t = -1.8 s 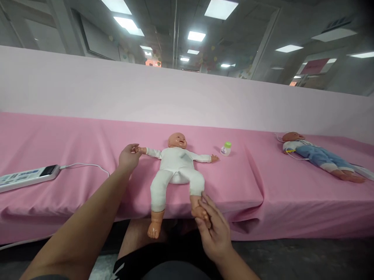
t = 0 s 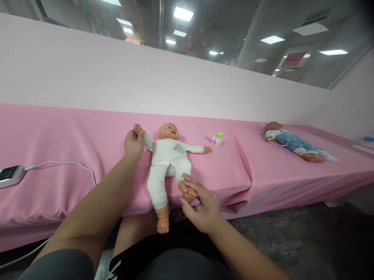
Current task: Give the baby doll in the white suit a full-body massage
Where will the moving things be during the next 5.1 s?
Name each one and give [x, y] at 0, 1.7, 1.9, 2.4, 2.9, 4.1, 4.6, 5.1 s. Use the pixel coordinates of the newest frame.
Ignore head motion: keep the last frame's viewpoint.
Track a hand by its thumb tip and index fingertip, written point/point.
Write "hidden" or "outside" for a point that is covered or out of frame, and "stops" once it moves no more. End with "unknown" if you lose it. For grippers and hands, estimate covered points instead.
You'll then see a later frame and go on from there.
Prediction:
left hand: [143, 132]/[142, 131] [168, 145]/[166, 142] [167, 146]/[165, 143] [133, 136]/[134, 138] [146, 135]/[145, 137] [137, 133]/[138, 137] [157, 138]/[158, 138] [162, 145]/[162, 141]
right hand: [184, 201]/[183, 183] [178, 179]/[174, 162] [173, 172]/[171, 159] [188, 207]/[182, 190] [190, 207]/[187, 189] [191, 216]/[185, 202] [188, 196]/[186, 180] [180, 171]/[178, 160]

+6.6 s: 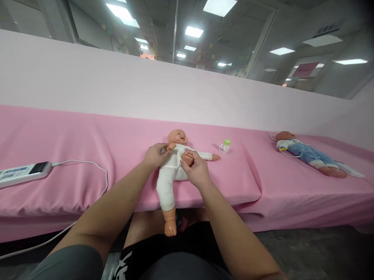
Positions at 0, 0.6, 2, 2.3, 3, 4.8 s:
left hand: [171, 151]/[171, 147] [144, 139]/[144, 143] [147, 141]/[141, 138] [144, 147]/[134, 138] [168, 147]/[165, 136] unknown
right hand: [183, 162]/[185, 152] [192, 218]/[189, 204] [193, 217]/[191, 201] [194, 220]/[192, 204] [198, 225]/[194, 206] [200, 149]/[193, 157]

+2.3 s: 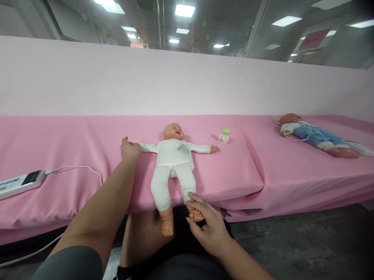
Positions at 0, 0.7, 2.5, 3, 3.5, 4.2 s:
baby doll in white suit: [174, 157] [175, 157] [173, 154] [177, 150] [179, 152] [181, 154]
left hand: [138, 145]/[127, 137] [162, 144]/[157, 132] unknown
right hand: [192, 218]/[188, 203] [195, 223]/[190, 206] [195, 143]/[188, 152] [190, 141]/[192, 135] [190, 147]/[199, 134] [189, 150]/[195, 152]

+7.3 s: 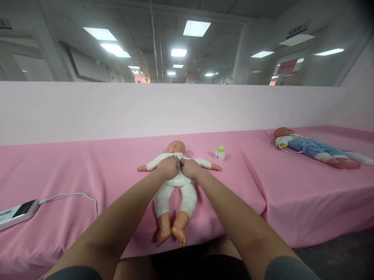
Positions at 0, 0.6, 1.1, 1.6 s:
left hand: [178, 165]/[181, 159] [176, 164]/[180, 158] [164, 157]/[162, 165] [173, 157]/[172, 155]
right hand: [182, 165]/[179, 162] [179, 163]/[179, 157] [187, 156]/[190, 154] [178, 161]/[182, 151]

